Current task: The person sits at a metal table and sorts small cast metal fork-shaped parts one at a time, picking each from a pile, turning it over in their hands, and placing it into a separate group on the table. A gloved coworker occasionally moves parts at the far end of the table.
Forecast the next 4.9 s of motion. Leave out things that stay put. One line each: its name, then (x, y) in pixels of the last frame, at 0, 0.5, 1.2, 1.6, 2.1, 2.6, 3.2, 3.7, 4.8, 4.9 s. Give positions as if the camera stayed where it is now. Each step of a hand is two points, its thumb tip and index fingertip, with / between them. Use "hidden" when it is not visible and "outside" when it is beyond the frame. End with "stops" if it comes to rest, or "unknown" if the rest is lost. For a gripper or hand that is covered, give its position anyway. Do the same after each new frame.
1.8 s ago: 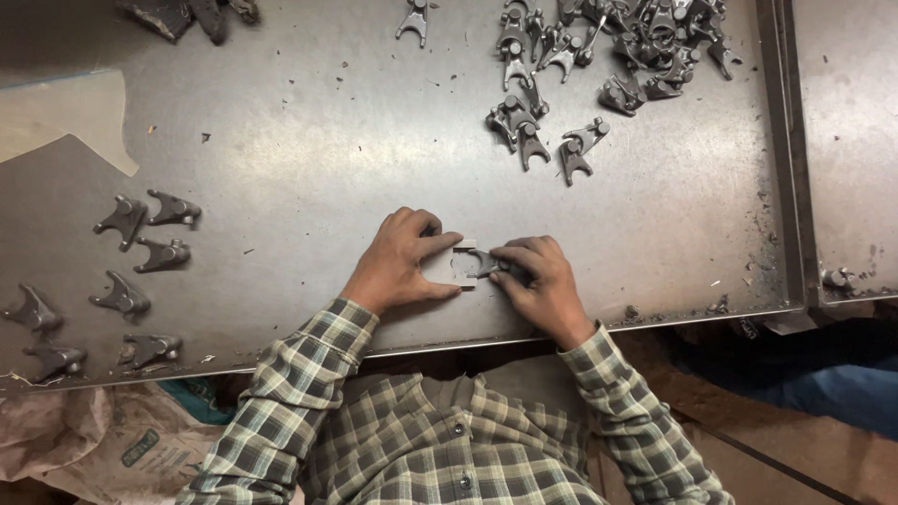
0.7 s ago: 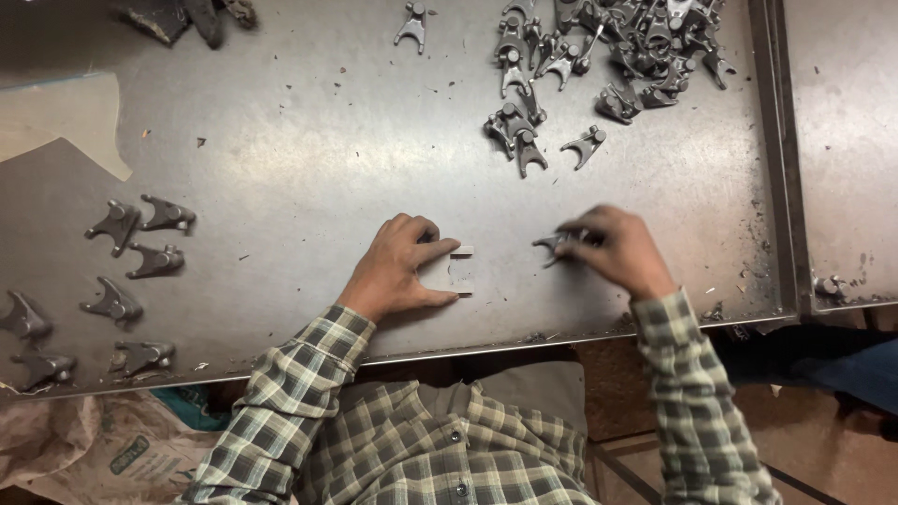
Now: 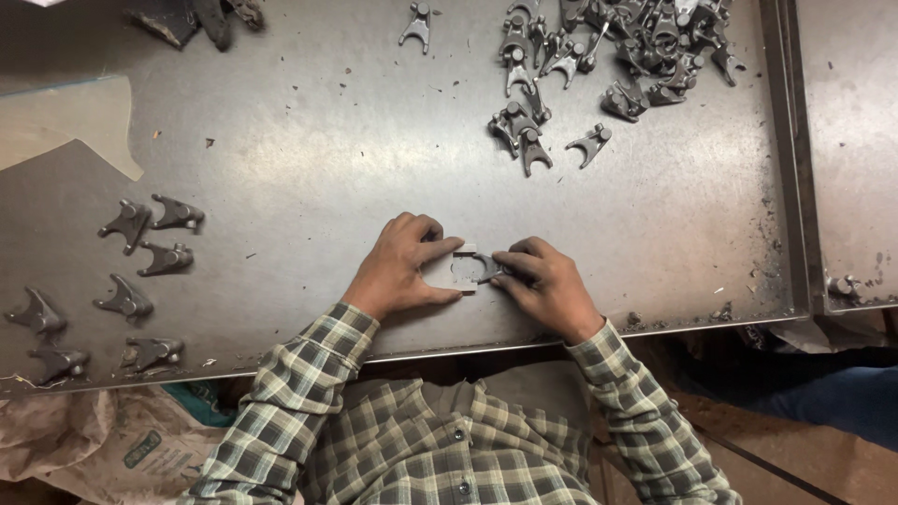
cast metal fork: (488, 268) (824, 192) hidden hidden hidden hidden hidden hidden hidden hidden
cast metal fork: (591, 143) (591, 143) (562, 233) (486, 261) (638, 250) hidden hidden hidden hidden hidden
cast metal fork: (532, 151) (532, 151) (532, 151) (532, 151) (532, 151) (529, 149) (537, 253) (505, 263) hidden hidden
cast metal fork: (501, 130) (501, 130) (501, 130) (501, 130) (501, 130) (501, 130) (501, 130) (501, 130) (513, 224) (511, 229)
right hand: (495, 280)/(495, 256) (745, 223)/(794, 207) (564, 243)/(563, 220) (501, 274)/(495, 249) (634, 262)/(638, 246) (551, 159)/(519, 131) (546, 264)/(543, 237) (512, 273)/(512, 251) (538, 207)/(547, 194) (538, 223)/(522, 197)

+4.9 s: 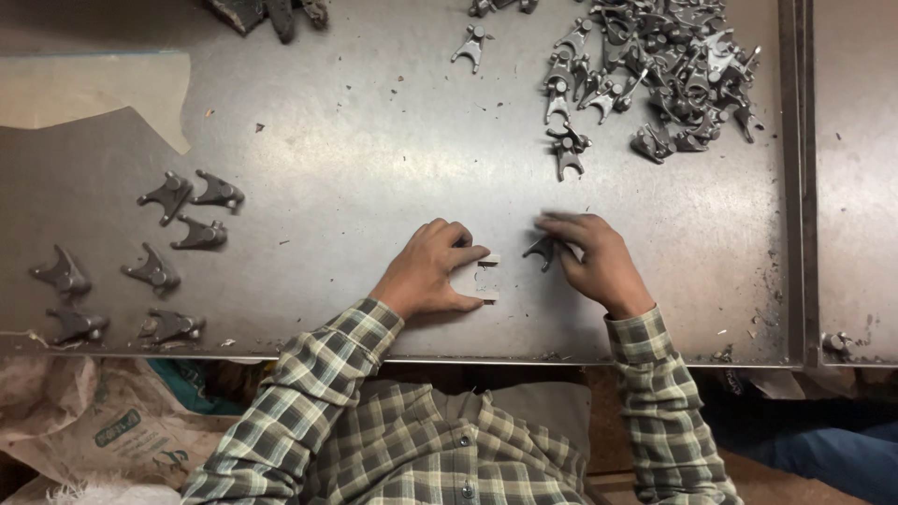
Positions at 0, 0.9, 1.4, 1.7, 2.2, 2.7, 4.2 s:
cast metal fork: (543, 248) (517, 281) hidden hidden hidden hidden hidden
cast metal fork: (567, 159) (567, 159) (567, 159) (575, 149) (540, 278) (533, 286) hidden
cast metal fork: (570, 139) (570, 139) (570, 139) (570, 139) (570, 139) (570, 139) (508, 277)
right hand: (556, 247)/(545, 220) (526, 292)/(528, 271) (592, 186)/(623, 170) (548, 148)/(582, 133) (544, 285)/(552, 263) (535, 292)/(539, 274) (508, 288)/(507, 271)

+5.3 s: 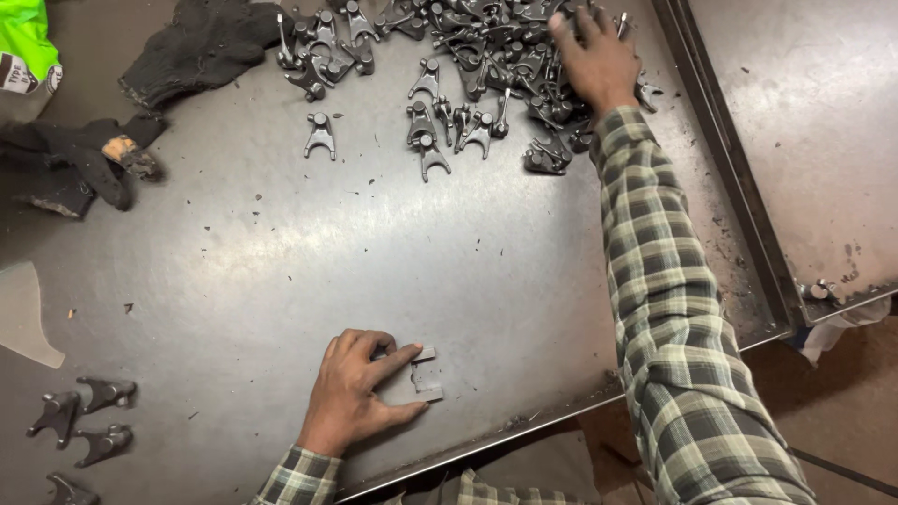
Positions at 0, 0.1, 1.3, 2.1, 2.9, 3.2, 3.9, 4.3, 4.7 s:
bunch of cast metal forks: (564, 73) (564, 77) (492, 158) stops
cast metal fork: hidden hidden (510, 240) (456, 340) (734, 265) hidden hidden hidden hidden
cast metal fork: hidden hidden hidden (510, 260) (510, 260) (510, 263) (516, 273) (481, 316) (476, 334)
cast metal fork: hidden hidden hidden (527, 240) (527, 240) (527, 240) (536, 284) stops
left hand: (417, 407)/(415, 350) (417, 406)/(416, 347) (423, 372)/(416, 321) (423, 373)/(420, 320) (432, 377)/(423, 323) stops
right hand: (541, 9)/outside (534, 27)/outside (507, 245)/(507, 226) (465, 349)/(462, 325) (675, 287)/(763, 267) (500, 282)/(522, 259) (516, 276)/(529, 247) (499, 318)/(479, 303) (479, 339)/(482, 309)

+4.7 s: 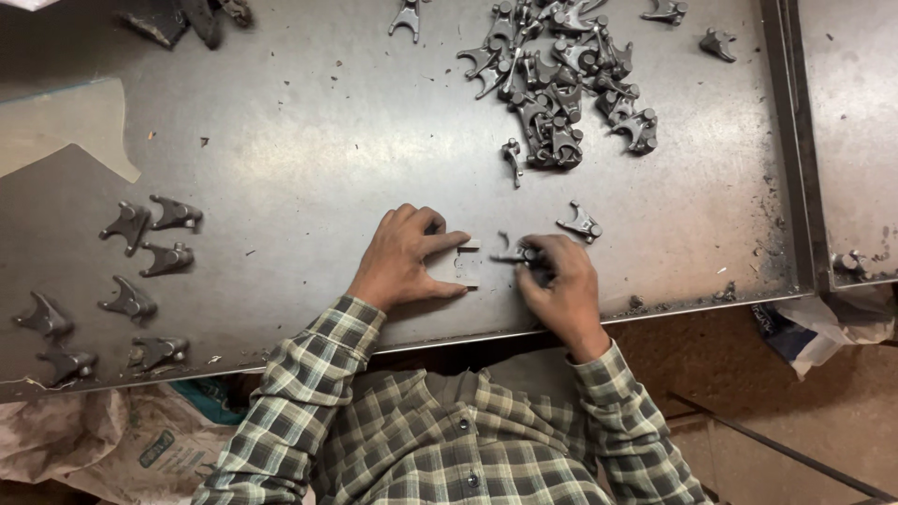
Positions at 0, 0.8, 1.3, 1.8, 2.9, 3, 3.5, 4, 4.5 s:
cast metal fork: (518, 254) (480, 259) outside hidden hidden hidden hidden hidden hidden
cast metal fork: (579, 223) (579, 223) (579, 223) (510, 257) outside stops
cast metal fork: (512, 159) (512, 159) (512, 159) (512, 159) (512, 159) (513, 156) (534, 221) (484, 258) (828, 215)
right hand: (514, 266)/(523, 238) (490, 269)/(490, 246) (663, 235)/(693, 207) (516, 266)/(522, 245) (546, 193)/(554, 198) (520, 170)/(535, 175) (552, 222)/(544, 190) (500, 270)/(502, 246) (739, 244)/(767, 221)

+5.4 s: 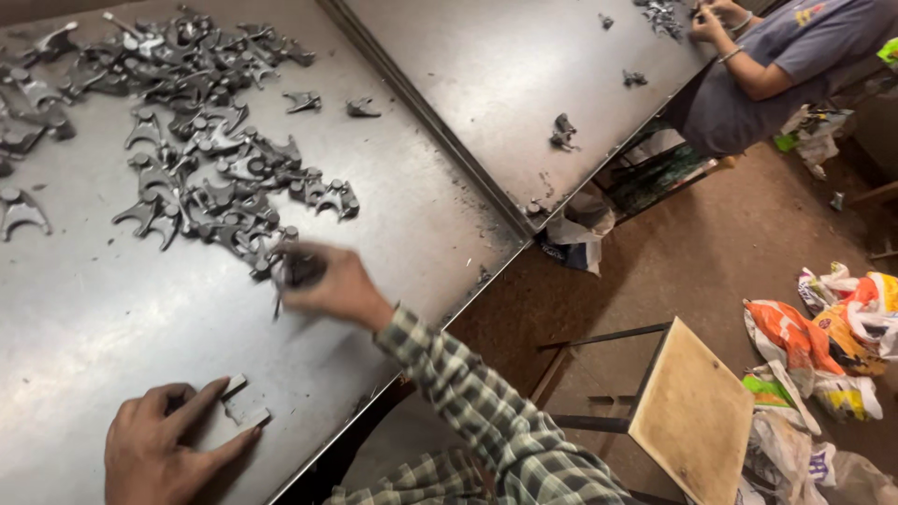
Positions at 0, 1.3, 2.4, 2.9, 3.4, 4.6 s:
cast metal fork: (290, 269) (433, 237) hidden hidden hidden hidden
cast metal fork: hidden (279, 245) (258, 384) (506, 151) hidden hidden
cast metal fork: hidden hidden (277, 240) (277, 240) (294, 319) (526, 157)
right hand: (281, 292)/(272, 246) (416, 269)/(424, 229) (289, 381)/(273, 360) (347, 260)/(352, 237) (300, 326)/(295, 304) (299, 247)/(315, 207)

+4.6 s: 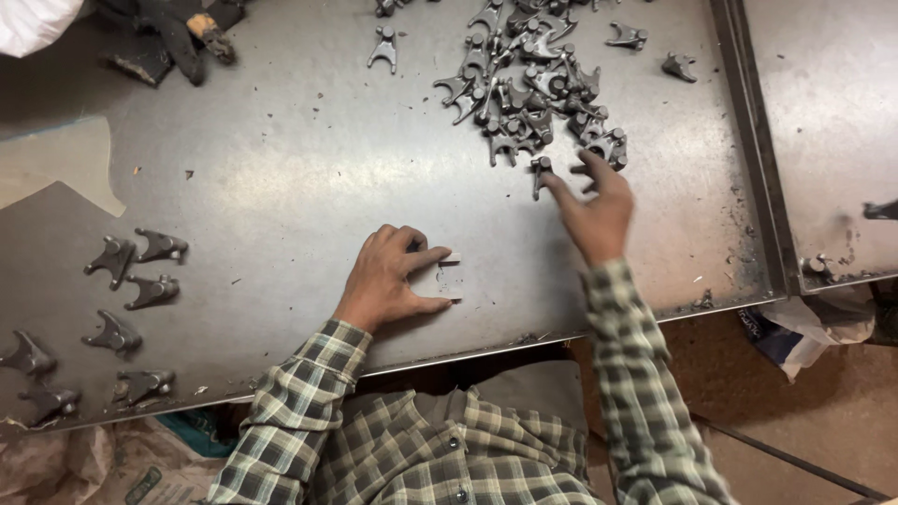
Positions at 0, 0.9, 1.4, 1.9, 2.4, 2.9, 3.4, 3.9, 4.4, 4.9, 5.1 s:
cast metal fork: (542, 174) (466, 275) (834, 188) hidden hidden hidden hidden hidden hidden hidden hidden
cast metal fork: hidden (604, 148) (604, 148) (585, 179) (477, 273) (460, 277) hidden hidden hidden hidden hidden
cast metal fork: hidden hidden hidden hidden (597, 219) (597, 219) (602, 226) (524, 255) (465, 276) (499, 290) (693, 243)
right hand: (546, 180)/(580, 151) (470, 286)/(470, 264) (715, 221)/(732, 209) (584, 189)/(594, 170) (480, 289)/(481, 264) (472, 286)/(469, 264) (584, 237)/(618, 217) (516, 269)/(526, 248) (478, 289)/(478, 267) (507, 294)/(505, 279) (688, 236)/(687, 232)

